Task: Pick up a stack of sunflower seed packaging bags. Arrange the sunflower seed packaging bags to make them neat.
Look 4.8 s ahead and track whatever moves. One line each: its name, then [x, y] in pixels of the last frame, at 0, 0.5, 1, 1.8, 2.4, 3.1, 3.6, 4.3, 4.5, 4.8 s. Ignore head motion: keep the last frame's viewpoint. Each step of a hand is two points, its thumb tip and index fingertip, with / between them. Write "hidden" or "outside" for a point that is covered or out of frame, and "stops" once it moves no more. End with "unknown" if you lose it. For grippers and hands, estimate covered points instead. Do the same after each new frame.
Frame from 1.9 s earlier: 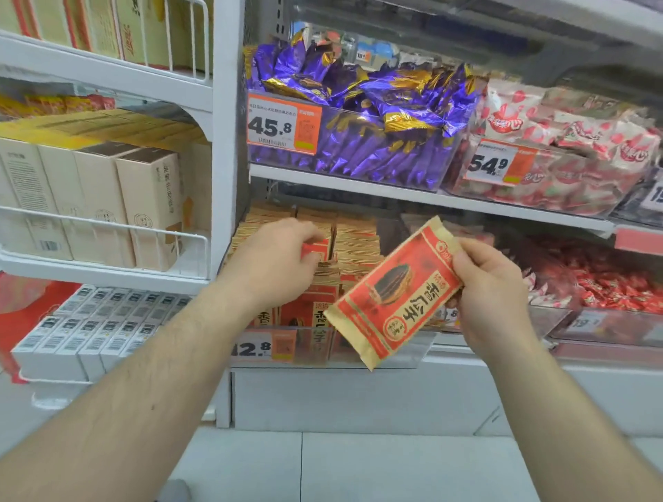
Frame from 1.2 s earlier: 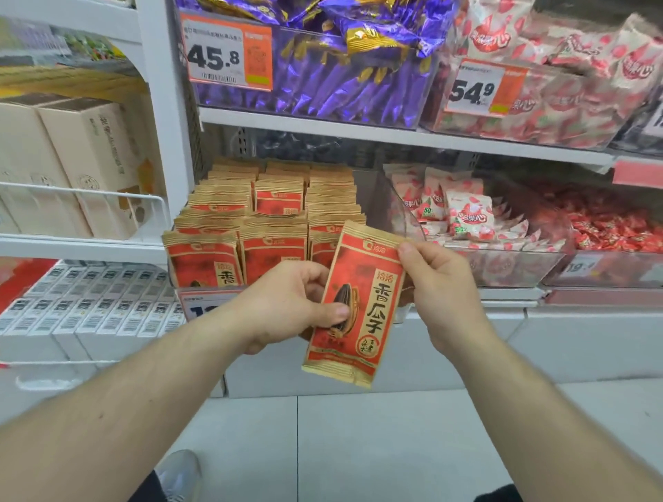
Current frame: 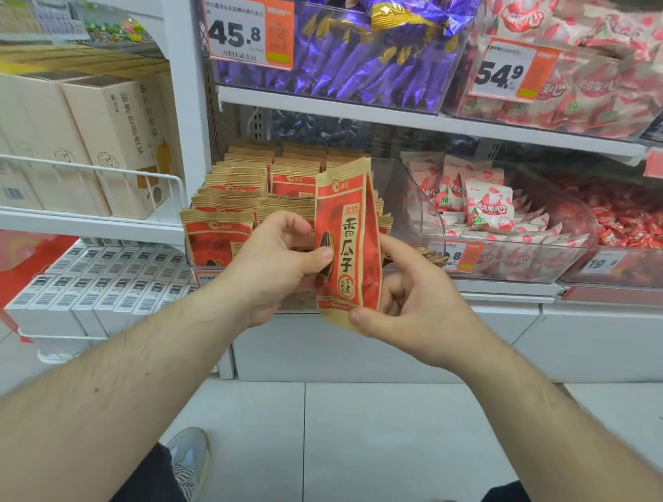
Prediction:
red and gold sunflower seed bag: [347, 243] [345, 287] [361, 308] [355, 298] [340, 273] [354, 252] [349, 256] [372, 294] [369, 287] [364, 274]
left hand: [330, 247]/[315, 233] [360, 270]/[342, 251] [374, 288]/[356, 284] [361, 266]/[354, 268] [340, 243]/[347, 229] [326, 219]/[330, 235] [333, 262]/[309, 251] [352, 290]/[329, 276] [348, 279]/[325, 271] [343, 265]/[320, 261]
right hand: [348, 314]/[350, 234] [365, 272]/[352, 251] [376, 251]/[361, 265] [367, 286]/[353, 254] [354, 349]/[344, 236] [334, 331]/[369, 209] [376, 254]/[408, 200] [420, 232]/[400, 253] [410, 240]/[392, 249] [398, 246]/[384, 252]

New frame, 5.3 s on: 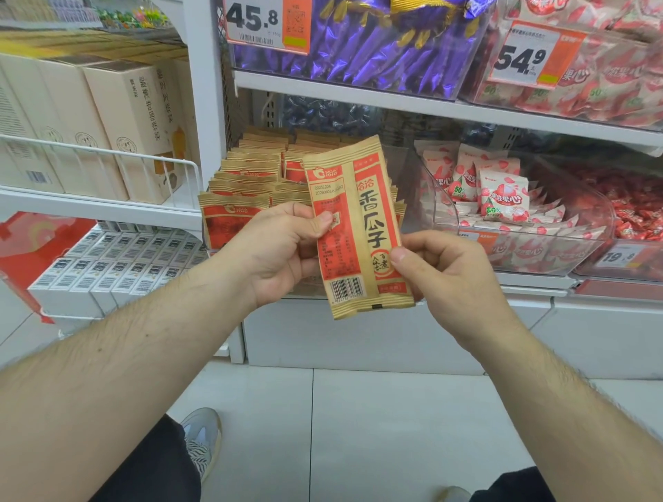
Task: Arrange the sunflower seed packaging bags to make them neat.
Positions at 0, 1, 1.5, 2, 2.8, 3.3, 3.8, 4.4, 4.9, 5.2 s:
red and gold sunflower seed bag: [358, 228] [353, 240] [363, 279] [378, 291] [379, 300] [369, 297] [371, 295] [369, 282] [360, 268] [361, 269]
left hand: [334, 220]/[319, 221] [350, 197]/[362, 225] [388, 242]/[358, 243] [395, 261]/[381, 265] [383, 260]/[390, 261] [382, 241]/[390, 257] [381, 240]/[389, 247] [372, 226]/[382, 234] [360, 214]/[379, 232] [355, 214]/[373, 223]
right hand: [388, 251]/[380, 250] [341, 307]/[350, 196] [374, 239]/[375, 229] [409, 234]/[398, 250] [394, 227]/[387, 259] [380, 245]/[381, 264] [375, 284]/[377, 256] [374, 301]/[366, 243] [371, 342]/[357, 244] [373, 342]/[359, 247]

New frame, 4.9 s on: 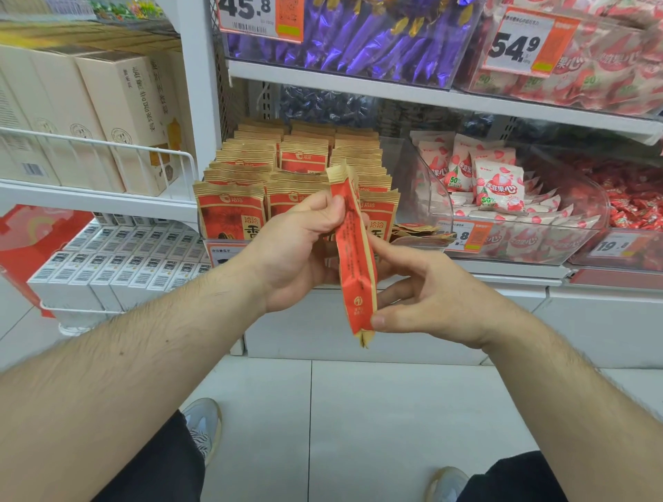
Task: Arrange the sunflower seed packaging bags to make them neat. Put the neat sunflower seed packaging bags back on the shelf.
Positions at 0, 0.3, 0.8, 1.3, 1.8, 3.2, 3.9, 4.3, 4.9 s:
red and gold sunflower seed bag: [353, 255] [355, 256] [363, 237] [359, 237] [367, 251] [308, 135] [305, 167] hidden hidden
red and gold sunflower seed bag: [304, 159] [304, 159] [304, 159] [304, 159] [304, 159] hidden hidden [296, 142] [379, 227]
left hand: [352, 201]/[371, 218] [348, 201]/[365, 210] [332, 188]/[341, 211] [336, 236]/[331, 225] [326, 258]/[313, 263] [317, 209]/[307, 167] [314, 200]/[309, 170] [314, 200]/[309, 172] [309, 175]/[310, 146]
right hand: [365, 327]/[351, 232] [367, 327]/[352, 235] [359, 306]/[375, 202] [356, 261]/[419, 179] [346, 257]/[369, 236] [318, 104]/[318, 115] [310, 146]/[309, 147] [315, 117]/[319, 125] [443, 162]/[429, 165]

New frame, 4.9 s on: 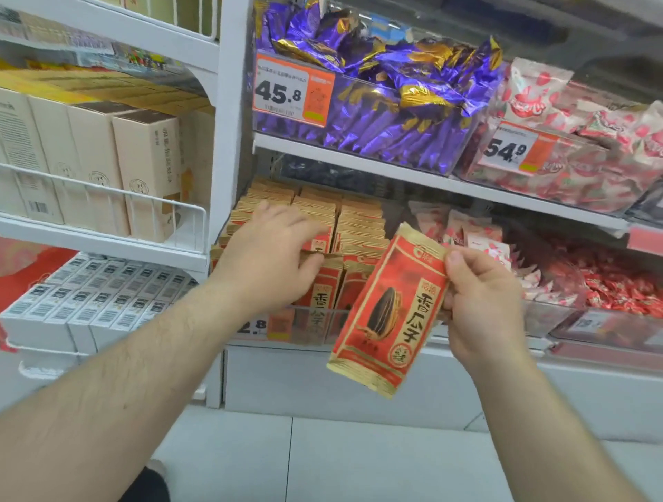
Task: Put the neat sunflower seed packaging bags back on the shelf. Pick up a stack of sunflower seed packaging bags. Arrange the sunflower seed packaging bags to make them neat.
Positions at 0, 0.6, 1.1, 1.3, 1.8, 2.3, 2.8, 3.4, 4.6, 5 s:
red and gold sunflower seed bag: [391, 309] [386, 342] [377, 329] [374, 320] [366, 298] [376, 316] [370, 347] [375, 361] [360, 332] [362, 328]
left hand: [325, 251]/[328, 222] [361, 358]/[367, 335] [348, 342]/[358, 325] [349, 333]/[358, 318] [339, 313]/[355, 301] [354, 316]/[345, 297] [393, 334]/[372, 324] [388, 340]/[374, 336] [376, 314]/[373, 293] [368, 306]/[366, 301]
right hand: [450, 251]/[438, 255] [436, 280]/[424, 282] [412, 295]/[397, 318] [406, 300]/[391, 319] [388, 328]/[384, 301] [361, 389]/[368, 282] [395, 333]/[377, 309] [393, 315]/[382, 325] [367, 403]/[367, 290] [363, 396]/[373, 286]

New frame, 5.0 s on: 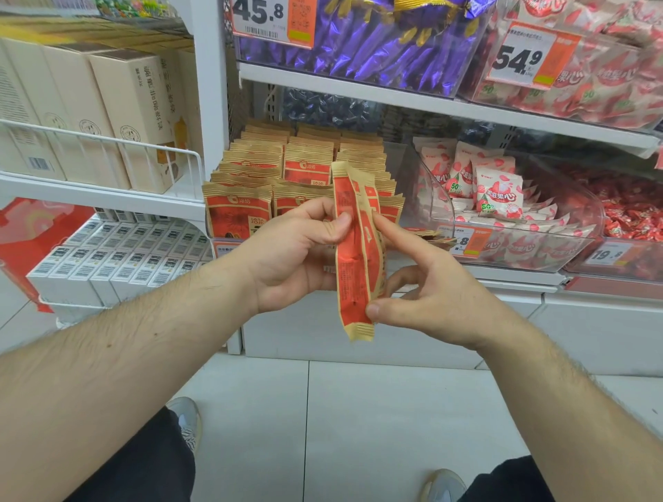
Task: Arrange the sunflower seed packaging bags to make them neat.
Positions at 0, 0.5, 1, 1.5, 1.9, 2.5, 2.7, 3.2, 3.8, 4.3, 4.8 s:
red and gold sunflower seed bag: [357, 252] [371, 246] [382, 278] [381, 274] [378, 263] [368, 246] [368, 245] [370, 254] [364, 277] [371, 288] [365, 283]
left hand: [358, 223]/[358, 221] [348, 209]/[350, 227] [360, 269]/[352, 261] [358, 257]/[350, 254] [352, 246]/[343, 247] [341, 230]/[336, 232] [339, 229]/[336, 233] [347, 231]/[335, 222] [380, 258]/[366, 251] [380, 252]/[361, 252] [374, 246]/[357, 246]
right hand: [359, 312]/[367, 208] [345, 310]/[381, 200] [420, 223]/[401, 234] [419, 223]/[394, 246] [407, 228]/[386, 251] [394, 242]/[378, 245] [387, 252]/[375, 241] [363, 318]/[350, 226] [377, 240]/[376, 276] [381, 249]/[376, 270] [368, 286]/[363, 261]

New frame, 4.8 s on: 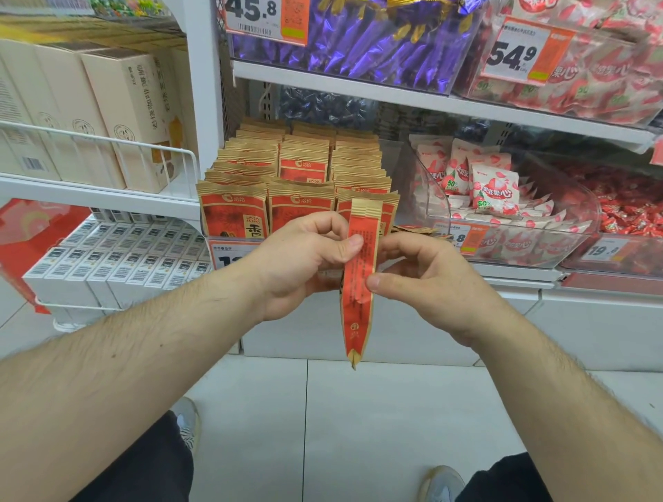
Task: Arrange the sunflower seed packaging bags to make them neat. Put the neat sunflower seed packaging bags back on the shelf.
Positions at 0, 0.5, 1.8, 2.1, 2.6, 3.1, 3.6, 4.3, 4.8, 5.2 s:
red and gold sunflower seed bag: [359, 281] [348, 256] [349, 232] [383, 237] [383, 238] [370, 245] [390, 74] [304, 166] [309, 180] [305, 182]
left hand: [368, 243]/[352, 243] [349, 213]/[340, 217] [324, 214]/[311, 217] [350, 235]/[342, 245] [348, 231]/[345, 234] [344, 211]/[350, 205] [307, 195]/[301, 162] [303, 196]/[302, 170] [304, 198]/[301, 177] [304, 196]/[302, 177]
right hand: [362, 283]/[358, 258] [352, 331]/[342, 222] [338, 288]/[367, 194] [351, 254]/[392, 207] [397, 237]/[400, 221] [392, 230]/[395, 223] [428, 66]/[423, 66] [310, 152]/[303, 140] [302, 158]/[304, 162] [304, 173]/[321, 178]

